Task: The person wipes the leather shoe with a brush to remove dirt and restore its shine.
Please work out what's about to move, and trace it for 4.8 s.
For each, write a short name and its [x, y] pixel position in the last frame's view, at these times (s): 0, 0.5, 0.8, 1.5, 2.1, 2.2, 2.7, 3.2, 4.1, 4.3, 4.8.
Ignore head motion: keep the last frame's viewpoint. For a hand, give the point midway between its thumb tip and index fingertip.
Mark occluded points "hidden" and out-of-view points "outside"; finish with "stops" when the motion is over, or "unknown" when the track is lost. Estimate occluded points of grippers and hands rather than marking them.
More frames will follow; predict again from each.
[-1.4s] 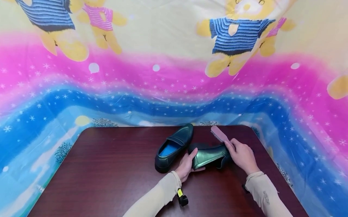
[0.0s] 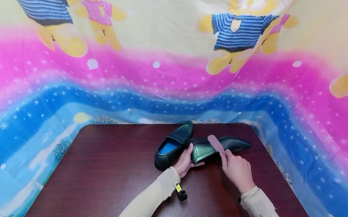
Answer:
pink shoe brush: [219, 147] [205, 151] [219, 148] [205, 152] [225, 146] [225, 147] [224, 146] [222, 150] [219, 148] [228, 145] [216, 149]
right hand: [226, 158] [212, 156] [225, 152] [213, 157] [231, 153] [231, 153] [230, 154] [229, 157] [227, 154] [233, 152] [225, 154]

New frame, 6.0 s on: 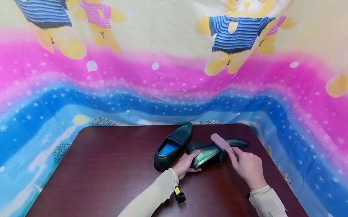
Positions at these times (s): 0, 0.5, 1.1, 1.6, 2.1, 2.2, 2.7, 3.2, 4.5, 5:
pink shoe brush: [223, 144] [239, 140] [232, 140] [236, 137] [239, 137] [242, 137] [225, 138] [244, 138] [244, 138] [249, 141]
right hand: [232, 152] [244, 148] [239, 150] [242, 147] [245, 144] [248, 144] [233, 146] [250, 145] [249, 148] [254, 152]

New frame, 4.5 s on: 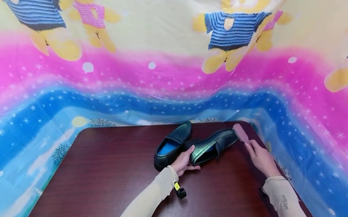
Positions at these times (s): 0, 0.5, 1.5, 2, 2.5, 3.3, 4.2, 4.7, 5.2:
pink shoe brush: [243, 136] [249, 138] [248, 139] [253, 141] [257, 141] [251, 153] [235, 175] [234, 176] [231, 177]
right hand: [249, 146] [254, 149] [254, 150] [259, 152] [263, 150] [258, 159] [244, 174] [239, 169] [223, 158]

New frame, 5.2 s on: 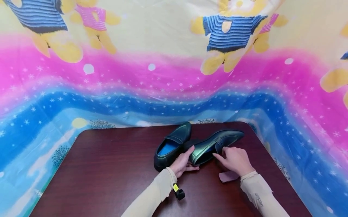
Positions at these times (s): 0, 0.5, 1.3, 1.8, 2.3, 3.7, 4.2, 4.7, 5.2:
dark green leather loafer: [214, 145] [213, 142] [208, 141] [207, 142] [222, 141] [246, 141] [246, 141] [249, 143] [248, 143]
left hand: [198, 153] [197, 158] [199, 152] [199, 153] [217, 155] [244, 158] stops
right hand: [222, 158] [224, 147] [216, 136] [214, 135] [229, 129] [255, 130] [254, 131] [257, 133] [256, 133]

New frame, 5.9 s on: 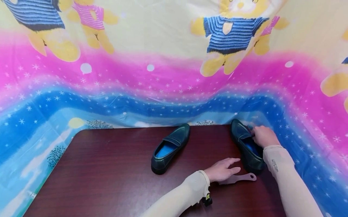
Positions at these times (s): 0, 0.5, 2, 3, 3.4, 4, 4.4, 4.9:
pink shoe brush: [235, 178] [235, 178] [235, 178] [235, 178] [235, 178] [231, 179] [227, 175] [222, 160]
left hand: [243, 165] [230, 158] [167, 162] [165, 159] stops
right hand: [255, 138] [252, 136] [177, 149] [213, 155] [233, 175] [241, 182] [237, 181] [230, 167]

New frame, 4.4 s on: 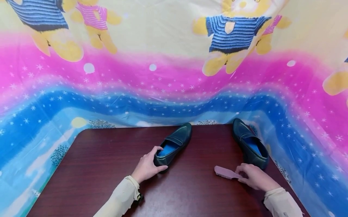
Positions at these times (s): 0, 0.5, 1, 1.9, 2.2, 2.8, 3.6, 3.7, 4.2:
dark green leather loafer: [173, 146] [173, 146] [178, 148] [183, 147] [182, 146] stops
pink shoe brush: [229, 174] [225, 158] [214, 153] [182, 151] [177, 149] [166, 151] [168, 150] [164, 152] [178, 145]
left hand: [167, 158] [167, 158] [169, 157] [166, 145] [166, 146] stops
right hand: [239, 180] [232, 166] [221, 160] [189, 159] [183, 158] [174, 159] [176, 158] [173, 159] [185, 153]

